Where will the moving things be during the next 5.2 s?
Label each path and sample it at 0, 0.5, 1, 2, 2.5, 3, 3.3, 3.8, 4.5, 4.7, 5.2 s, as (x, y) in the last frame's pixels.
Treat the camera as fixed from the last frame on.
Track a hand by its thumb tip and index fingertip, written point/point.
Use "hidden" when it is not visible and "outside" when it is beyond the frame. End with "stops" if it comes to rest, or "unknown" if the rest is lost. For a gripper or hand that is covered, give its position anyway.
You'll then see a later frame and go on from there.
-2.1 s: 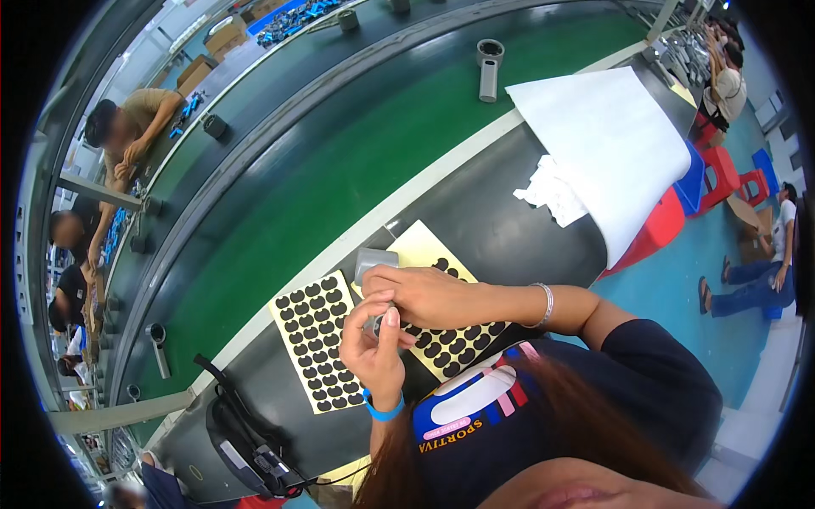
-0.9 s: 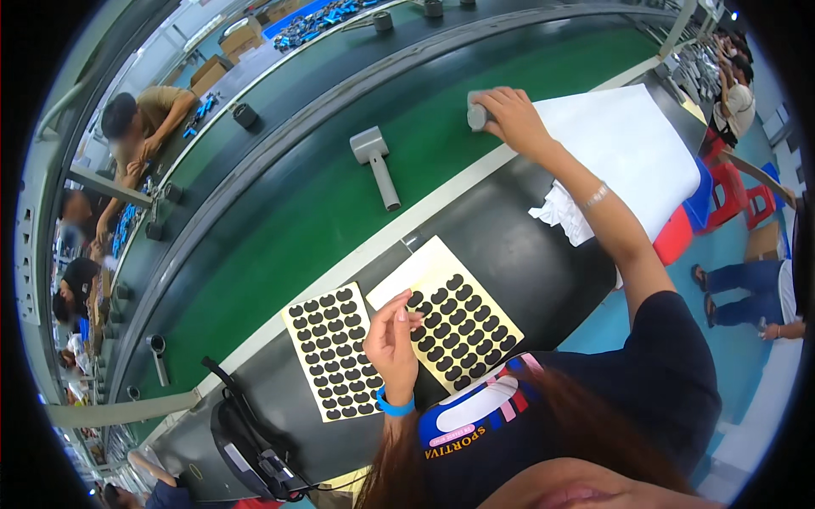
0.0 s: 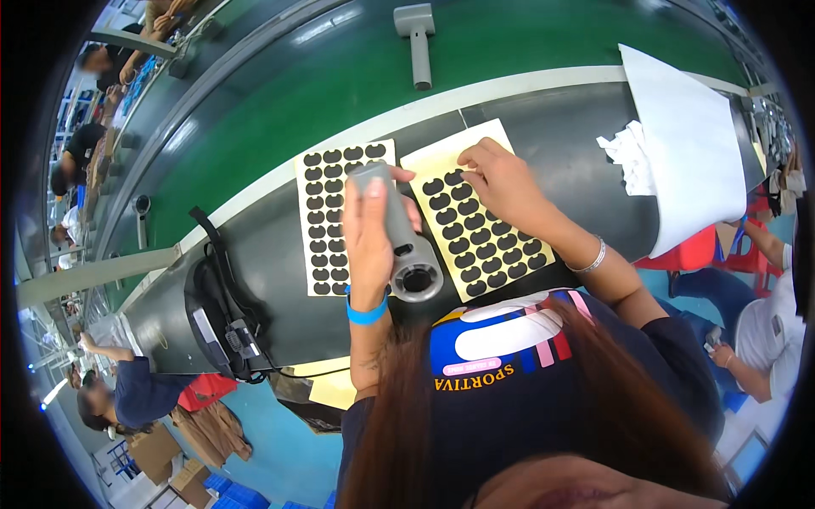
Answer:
gray hair dryer housing: (399, 235) (447, 232) (498, 170) (454, 166) stops
left hand: (374, 180)/(389, 169) (408, 177)/(423, 169) (429, 201)/(391, 151) (481, 219)/(476, 184) (485, 219)/(477, 183) unknown
right hand: (468, 173)/(465, 166) (458, 180)/(460, 177) (517, 132)/(522, 129) (513, 203)/(526, 168) (513, 201)/(530, 169) stops

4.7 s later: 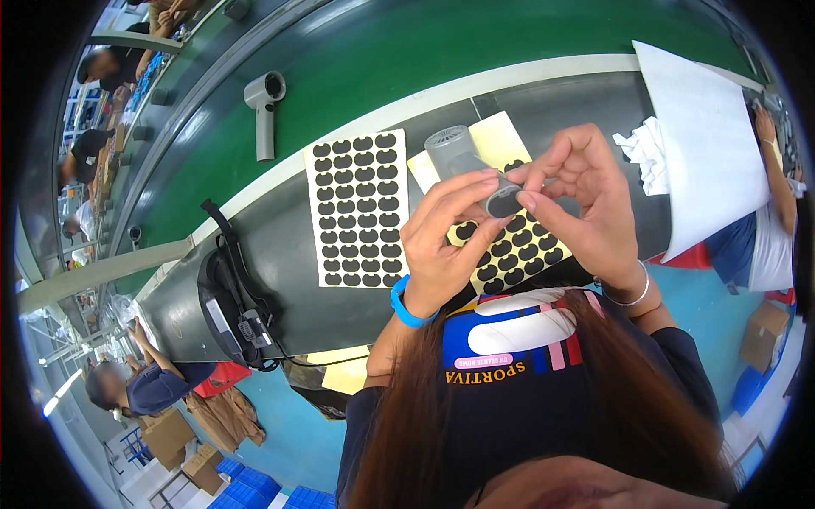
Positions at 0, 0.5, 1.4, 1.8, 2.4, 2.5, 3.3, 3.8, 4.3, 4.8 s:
gray hair dryer housing: (466, 164) (467, 166) (468, 167) (466, 168) (467, 169) (468, 168) (466, 169) (335, 206) (203, 109) (213, 139)
left hand: (498, 218)/(492, 181) (495, 219)/(492, 180) (502, 219)/(494, 182) (496, 221)/(491, 181) (500, 221)/(495, 184) (499, 221)/(495, 184) (501, 219)/(492, 182) (396, 131)/(403, 91) (255, 69)/(235, 58) (266, 129)/(244, 124)
right hand: (528, 196)/(549, 162) (529, 200)/(552, 165) (534, 206)/(560, 170) (531, 203)/(556, 167) (529, 203)/(553, 169) (529, 203)/(553, 169) (535, 192)/(544, 144) (542, 132)/(542, 113) (547, 104)/(547, 97) (546, 94)/(543, 91)

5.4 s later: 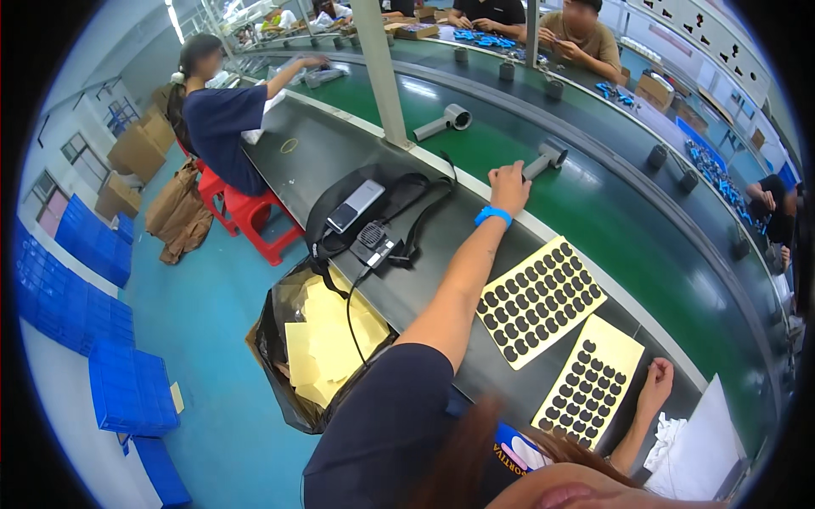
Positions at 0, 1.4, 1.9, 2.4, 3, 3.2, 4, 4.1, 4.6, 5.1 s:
gray hair dryer housing: (544, 159) (520, 137) stops
left hand: (530, 185)/(520, 163) (512, 175)/(496, 148) (512, 185)/(503, 162) (510, 180)/(498, 157) (513, 190)/(512, 166) (511, 185)/(510, 160) (493, 174)/(487, 169) (497, 174)/(492, 170) (481, 181)/(487, 168) (505, 179)/(524, 162)

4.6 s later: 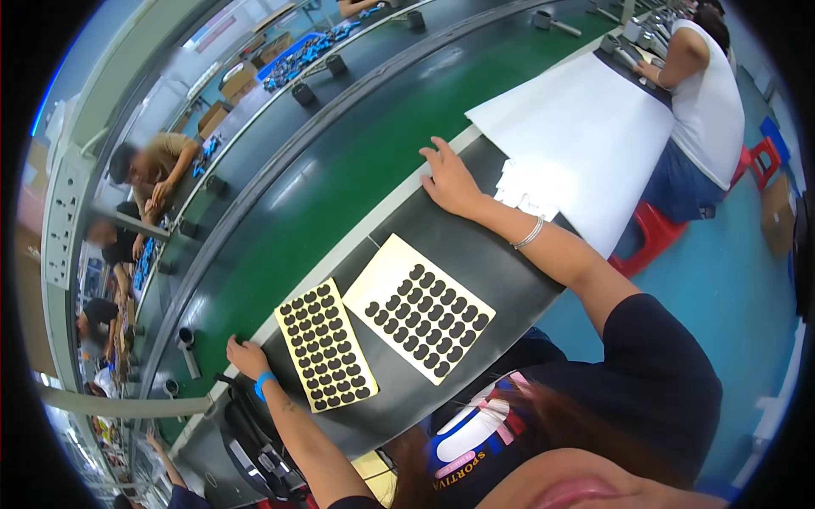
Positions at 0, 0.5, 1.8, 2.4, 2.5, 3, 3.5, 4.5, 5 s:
partly used yellow sheet of black stickers: (418, 308) (418, 308) (418, 308) (418, 308) (418, 308) (418, 308) (418, 308) (403, 318) (340, 336)
left hand: (242, 345)/(233, 336) (237, 330)/(224, 311) (363, 158)/(357, 139) (184, 352)/(123, 302) (195, 408)/(132, 366) (237, 463)/(173, 446) (241, 433)/(189, 413) (383, 348)/(372, 333) (320, 365)/(298, 354)
right hand: (425, 176)/(424, 151) (401, 182)/(392, 155) (287, 172)/(268, 174) (291, 152)/(249, 105) (348, 128)/(301, 77) (416, 145)/(378, 84) (389, 129)/(363, 74) (403, 286)/(401, 236) (379, 340)/(365, 294)

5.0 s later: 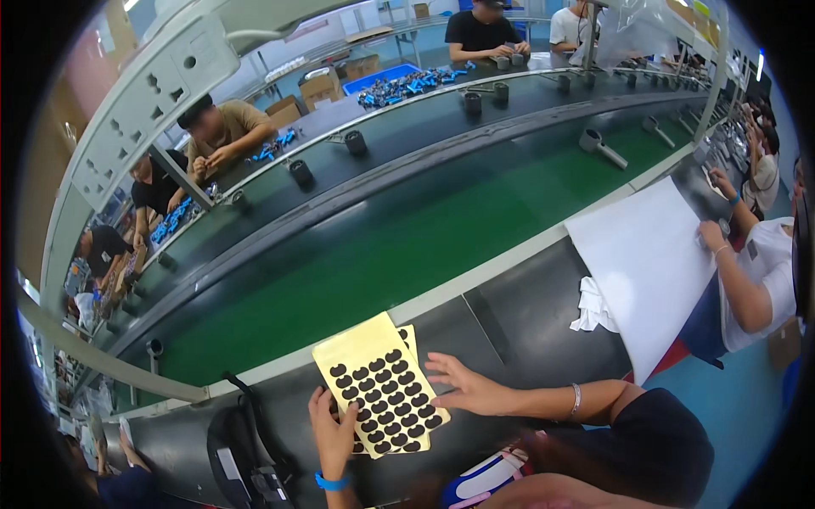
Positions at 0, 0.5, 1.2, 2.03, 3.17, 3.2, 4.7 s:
partly used yellow sheet of black stickers: (381, 386) (398, 361) (472, 412) (483, 401) (456, 411) (455, 414) (447, 362)
full yellow sheet of black stickers: (405, 341) (464, 305) (471, 420) (460, 387) hidden hidden hidden
left hand: (353, 409)/(331, 391) (395, 404)/(372, 374) (448, 421)/(442, 396) (439, 405)/(442, 391) (449, 408)/(446, 393) (446, 412)/(445, 400) (434, 386)/(433, 369)
right hand: (432, 403)/(426, 356) (458, 379)/(446, 335) (491, 397)/(476, 381) (475, 392)/(464, 377) (482, 401)/(465, 385) (481, 404)/(463, 384) (462, 349)/(466, 328)

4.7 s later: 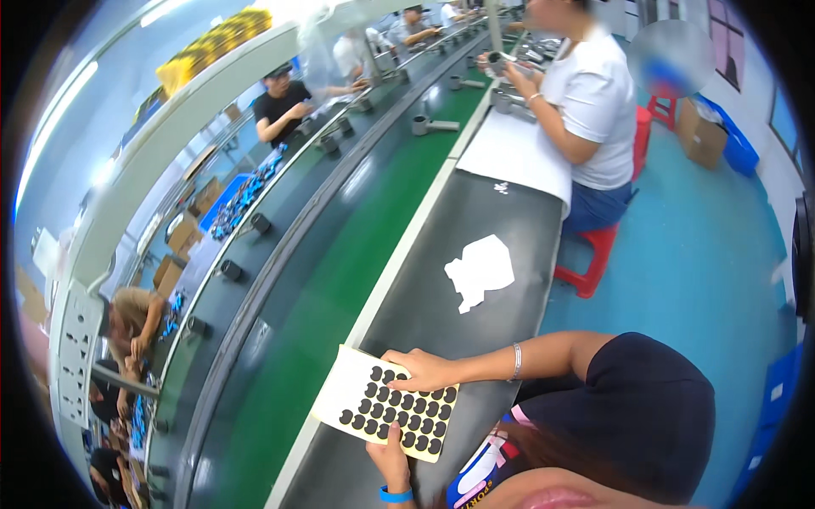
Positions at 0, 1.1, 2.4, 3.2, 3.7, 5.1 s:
partly used yellow sheet of black stickers: (388, 402) (383, 418) (383, 422) (389, 417) (383, 387) (385, 386)
left hand: (396, 425)/(387, 413) (393, 439)/(382, 433) (393, 448)/(382, 454) (395, 440)/(385, 437) (383, 408)/(378, 402) (388, 406)/(382, 403)
right hand: (391, 385)/(385, 367) (385, 398)/(378, 381) (392, 402)/(378, 385) (393, 398)/(380, 379) (383, 364)/(380, 354) (385, 351)/(386, 350)

